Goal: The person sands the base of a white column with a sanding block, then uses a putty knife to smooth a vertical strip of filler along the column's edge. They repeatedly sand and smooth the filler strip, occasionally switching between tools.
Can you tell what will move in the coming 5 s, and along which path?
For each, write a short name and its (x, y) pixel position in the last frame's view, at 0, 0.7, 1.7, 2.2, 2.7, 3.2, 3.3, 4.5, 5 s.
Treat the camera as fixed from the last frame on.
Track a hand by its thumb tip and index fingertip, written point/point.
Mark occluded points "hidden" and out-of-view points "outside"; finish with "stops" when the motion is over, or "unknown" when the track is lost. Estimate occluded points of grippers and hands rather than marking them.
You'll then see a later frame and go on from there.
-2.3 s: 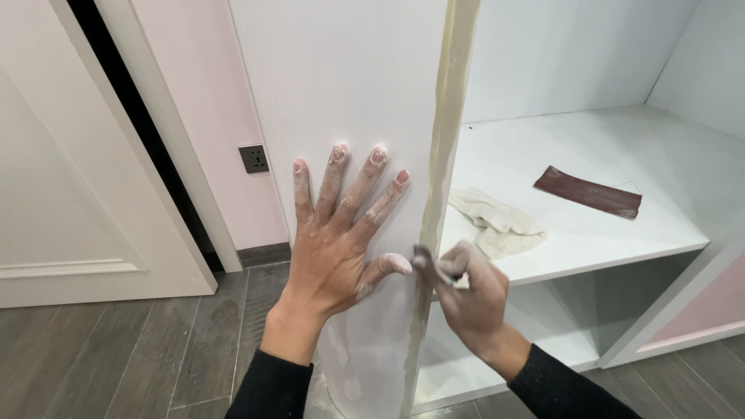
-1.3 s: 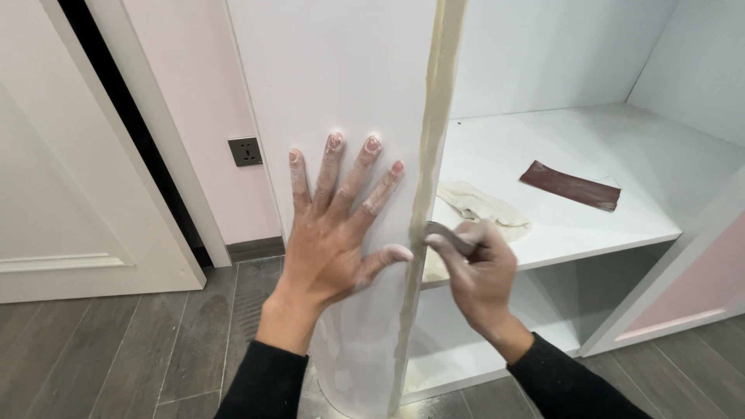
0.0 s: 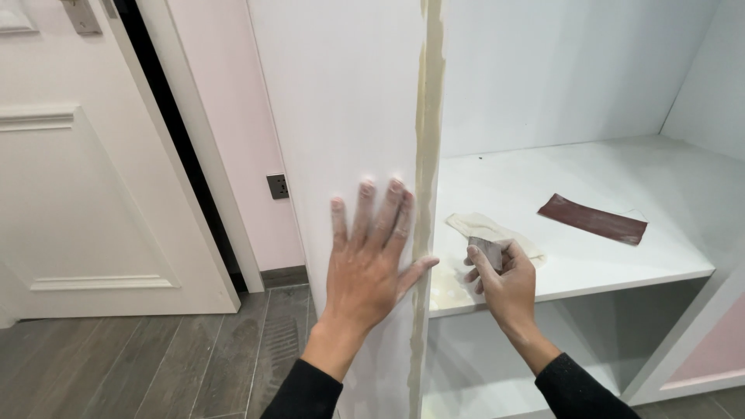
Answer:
left hand: (440, 259)/(410, 194) (461, 162)/(446, 68) (445, 211)/(434, 125) (429, 228)/(423, 151) (433, 211)/(413, 137) (449, 167)/(417, 106) (451, 170)/(418, 110) (443, 190)/(414, 135) (463, 191)/(437, 133)
right hand: (470, 247)/(489, 265) (472, 246)/(485, 262) (468, 245)/(486, 265) (469, 247)/(485, 264) (468, 247)/(483, 264) (461, 242)/(473, 257) (465, 245)/(480, 259) stops

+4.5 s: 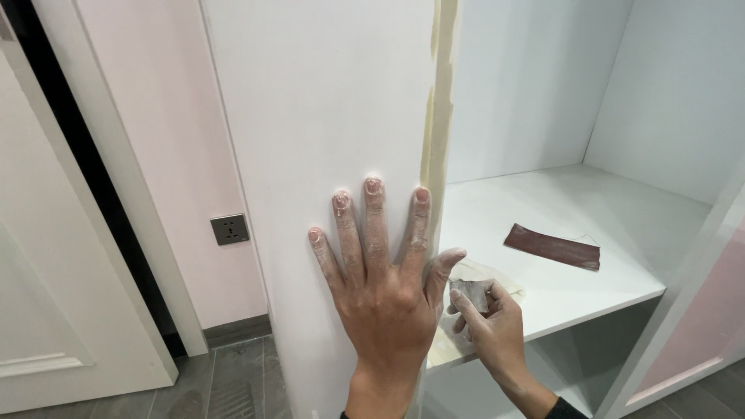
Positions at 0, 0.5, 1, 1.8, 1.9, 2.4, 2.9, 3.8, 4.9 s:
left hand: (461, 254)/(422, 191) (480, 252)/(448, 188) (489, 207)/(443, 130) (496, 232)/(454, 155) (497, 228)/(455, 151) (508, 182)/(470, 92) (508, 145)/(458, 50) (534, 18)/outside (427, 394)/(441, 343)
right hand: (453, 291)/(470, 308) (455, 292)/(473, 310) (458, 297)/(473, 312) (463, 298)/(475, 313) (462, 297)/(480, 316) (462, 297)/(475, 314) (461, 297)/(472, 311) (454, 293)/(458, 304) (466, 303)/(471, 306)

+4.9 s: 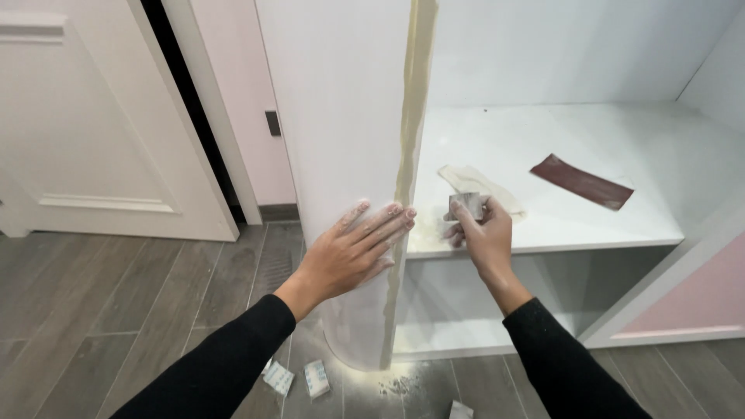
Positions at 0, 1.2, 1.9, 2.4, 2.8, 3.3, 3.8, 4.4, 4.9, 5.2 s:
small folded gray sandpaper piece: (466, 206) (463, 268) (444, 323) (429, 310) (459, 184) (451, 162) (544, 133) (496, 142) (474, 145) (481, 148)
left hand: (397, 261)/(414, 224) (375, 348)/(402, 338) (395, 362)/(402, 354) (410, 341)/(442, 325) (410, 252)/(399, 206) (405, 237)/(407, 204) (434, 155)/(407, 76) (419, 151)/(406, 83) (431, 151)/(428, 74) (409, 110)/(383, 21)
right hand: (453, 203)/(459, 208) (450, 260)/(464, 264) (436, 327)/(442, 323) (417, 314)/(423, 305) (447, 181)/(449, 186) (432, 165)/(441, 162) (523, 126)/(519, 144) (477, 137)/(474, 155) (455, 141)/(456, 157) (464, 144)/(461, 161)

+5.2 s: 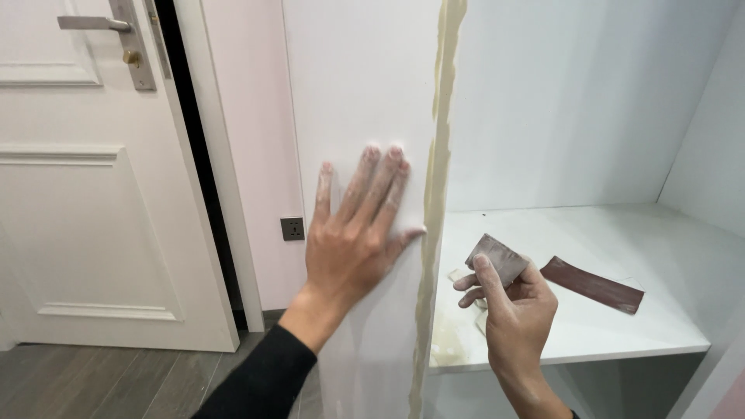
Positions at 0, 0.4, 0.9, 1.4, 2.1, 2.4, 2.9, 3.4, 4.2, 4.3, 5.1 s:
small folded gray sandpaper piece: (496, 260) (504, 258) (492, 262) (481, 265) (481, 269) (477, 270) (471, 272) (492, 244) (460, 51) (462, 41) (450, 57)
left hand: (430, 229)/(406, 163) (470, 141)/(464, 50) (452, 125)/(438, 42) (438, 149)/(439, 71) (445, 135)/(446, 43) (435, 133)/(438, 41) (423, 136)/(433, 42) (442, 136)/(435, 37) (444, 240)/(414, 188) (445, 247)/(417, 193) (456, 269)/(420, 198)
right hand: (480, 257)/(479, 272) (488, 256)/(490, 279) (476, 260)/(483, 288) (466, 263)/(469, 286) (466, 267)/(469, 288) (463, 269)/(463, 286) (457, 269)/(456, 286) (477, 242)/(473, 248) (438, 42)/(463, 77) (439, 31)/(463, 65) (426, 51)/(460, 82)

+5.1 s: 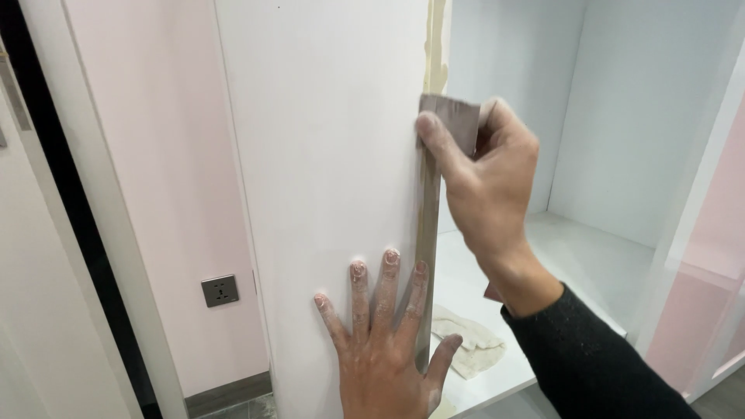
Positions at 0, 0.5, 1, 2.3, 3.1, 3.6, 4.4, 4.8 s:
small folded gray sandpaper piece: (451, 123) (454, 72) (450, 140) (453, 97) (449, 158) (449, 105) (451, 113) (447, 133)
left hand: (461, 335)/(421, 267) (458, 330)/(414, 268) (449, 326)/(406, 260) stops
right hand: (422, 116)/(464, 149) (429, 63)/(469, 96) (425, 133)/(466, 164) (426, 87)/(469, 123) (427, 149)/(472, 186) (425, 92)/(467, 130) (427, 102)/(466, 142) (424, 124)/(472, 165)

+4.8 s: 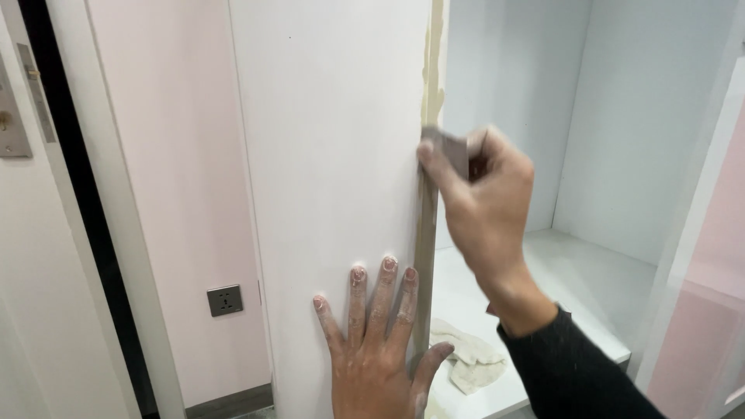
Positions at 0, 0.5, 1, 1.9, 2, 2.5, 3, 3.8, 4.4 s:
small folded gray sandpaper piece: (445, 151) (442, 174) (448, 118) (443, 197) (445, 166) (449, 141) (450, 197) (444, 157) (442, 194)
right hand: (424, 143)/(468, 182) (421, 161)/(453, 195) (429, 109)/(459, 141) (423, 191)/(459, 225) (425, 156)/(464, 192) (428, 132)/(470, 170) (431, 188)/(467, 226) (421, 147)/(462, 181) (422, 186)/(464, 220)

